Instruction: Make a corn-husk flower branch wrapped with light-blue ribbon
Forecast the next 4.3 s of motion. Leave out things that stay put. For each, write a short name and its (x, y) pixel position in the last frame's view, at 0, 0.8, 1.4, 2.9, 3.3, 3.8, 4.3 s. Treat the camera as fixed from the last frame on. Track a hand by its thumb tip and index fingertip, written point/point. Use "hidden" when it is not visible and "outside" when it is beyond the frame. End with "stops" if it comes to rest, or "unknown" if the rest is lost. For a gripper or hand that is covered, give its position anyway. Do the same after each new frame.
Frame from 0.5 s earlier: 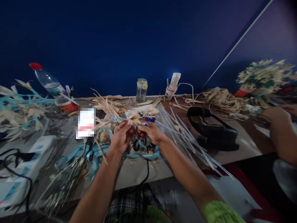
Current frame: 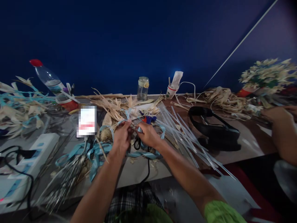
corn-husk flower branch: (125, 118) (138, 112) (118, 116) (118, 113) (118, 114) (123, 114) (124, 115)
small corn-husk flower: hidden hidden hidden hidden (139, 108) (151, 112) (150, 112)
right hand: (137, 131)/(135, 132) (137, 130)/(135, 131) (139, 123)/(142, 126) (136, 116)/(140, 116) (137, 109)/(141, 112) (143, 119)/(147, 123) (143, 119)/(146, 123)

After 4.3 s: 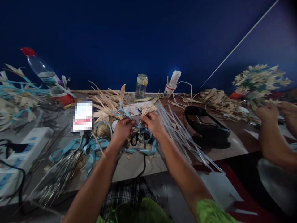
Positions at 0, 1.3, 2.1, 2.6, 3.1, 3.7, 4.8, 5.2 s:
corn-husk flower branch: (122, 111) (118, 115) (117, 112) (115, 111) (114, 111) (115, 111) stops
light-blue ribbon: (151, 151) (151, 151) (151, 151) (151, 151) (151, 151) (156, 133) (154, 157) (154, 157)
blue hot glue gun: (147, 117) (147, 117) (147, 117) (147, 116) (148, 113) (165, 109) (242, 86) (159, 127)
left hand: (135, 121)/(135, 125) (137, 122)/(136, 125) (131, 120)/(130, 124) stops
right hand: (140, 116)/(143, 120) (140, 117)/(142, 121) (150, 113)/(150, 114) (141, 119)/(148, 123) (147, 112)/(148, 115) (168, 103)/(162, 106) (253, 87)/(231, 80) (154, 131)/(152, 138)

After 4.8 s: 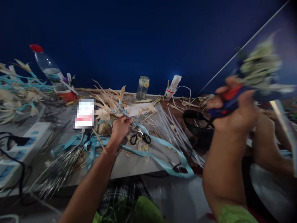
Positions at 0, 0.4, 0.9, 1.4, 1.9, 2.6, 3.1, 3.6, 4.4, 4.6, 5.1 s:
light-blue ribbon: (172, 158) (172, 158) (172, 158) (172, 158) (172, 158) (172, 158) (172, 158) (172, 158) (172, 158) (154, 156) (153, 153)
blue hot glue gun: (237, 93) (159, 127) (155, 127) (154, 128) (154, 128) (155, 129) (156, 127) (161, 125) (149, 117) stops
right hand: (246, 94)/(228, 87) (155, 131)/(152, 137) (151, 132)/(151, 139) (150, 133)/(152, 139) (149, 133)/(152, 139) (151, 133)/(152, 139) (150, 132)/(152, 139) (156, 129)/(154, 134) (142, 119)/(143, 121) (134, 123)/(134, 124) (137, 119)/(138, 123)

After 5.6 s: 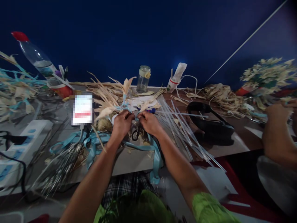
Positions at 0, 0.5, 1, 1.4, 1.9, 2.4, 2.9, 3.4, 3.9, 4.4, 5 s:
corn-husk flower branch: (124, 105) (124, 105) (124, 105) (125, 104) (122, 106) (124, 103) (120, 111) (117, 113) (118, 112) (117, 111) (116, 109)
small corn-husk flower: (145, 106) (142, 104) (141, 104) (142, 103) (142, 102) (146, 101) (148, 101) (133, 100) (131, 100) (132, 101) (132, 103)
left hand: (134, 115)/(132, 120) (134, 115)/(135, 116) (134, 114)/(135, 115) (133, 114)/(134, 114) (134, 113)/(135, 112) (136, 114)/(140, 112) (139, 117)/(140, 107) (135, 112)/(132, 110) (134, 112)/(131, 112) (136, 113)/(134, 115) (136, 114)/(134, 117)
right hand: (140, 117)/(137, 118) (139, 115)/(138, 116) (139, 116)/(139, 118) (137, 120)/(134, 117) (139, 116)/(138, 117) (137, 116)/(139, 121) (141, 119)/(140, 120) (141, 114)/(137, 118) (133, 123)/(134, 119) (139, 115)/(140, 118) (141, 114)/(141, 116)

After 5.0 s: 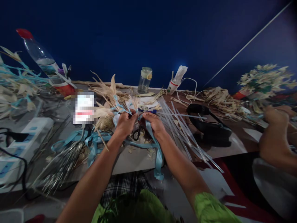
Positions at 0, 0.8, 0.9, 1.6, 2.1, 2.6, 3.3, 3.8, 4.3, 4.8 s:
corn-husk flower branch: (118, 108) (118, 110) (117, 113) (118, 109) (126, 105) (127, 101) (133, 102) (135, 112) stops
light-blue ribbon: (159, 151) (156, 158) (156, 157) (156, 155) (157, 150) (157, 150) (157, 150) (154, 152) (156, 152) (157, 151)
small corn-husk flower: (134, 103) hidden hidden hidden hidden hidden hidden (141, 104) stops
left hand: (138, 114)/(136, 117) (136, 114)/(135, 116) (136, 114)/(135, 115) (138, 117)/(136, 117) (138, 114)/(136, 112) (138, 115)/(135, 112) (141, 115)/(140, 113) (140, 116)/(142, 117) (141, 119)/(141, 115) (139, 115)/(135, 113)
right hand: (143, 114)/(143, 116) (137, 122)/(133, 121) (137, 122)/(133, 121) (138, 121)/(137, 120) (142, 115)/(144, 114) (142, 116)/(145, 114) (142, 115)/(145, 114) (140, 117)/(139, 115) stops

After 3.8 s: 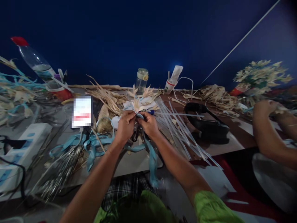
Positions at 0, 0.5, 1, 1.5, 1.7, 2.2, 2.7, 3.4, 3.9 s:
corn-husk flower branch: (132, 113) (132, 113) (132, 112) (134, 111) (132, 112) (120, 110) (121, 111) (120, 110) (123, 107)
small corn-husk flower: (138, 105) (139, 104) (138, 103) (142, 102) (139, 102) (144, 104) (141, 105) (129, 114) (120, 120)
left hand: (137, 118)/(139, 118) (138, 120)/(139, 116) (136, 117)/(132, 115) (139, 117)/(139, 116) (138, 115)/(138, 116) (135, 115)/(135, 119) (136, 115)/(134, 119) (133, 118)/(133, 120) (132, 116)/(132, 118)
right hand: (137, 119)/(137, 116) (138, 116)/(139, 118) (137, 117)/(138, 118) (140, 113)/(142, 115) (138, 115)/(140, 116) (138, 116)/(140, 118) (138, 116)/(139, 118) (142, 113)/(143, 117) (138, 116)/(138, 121)

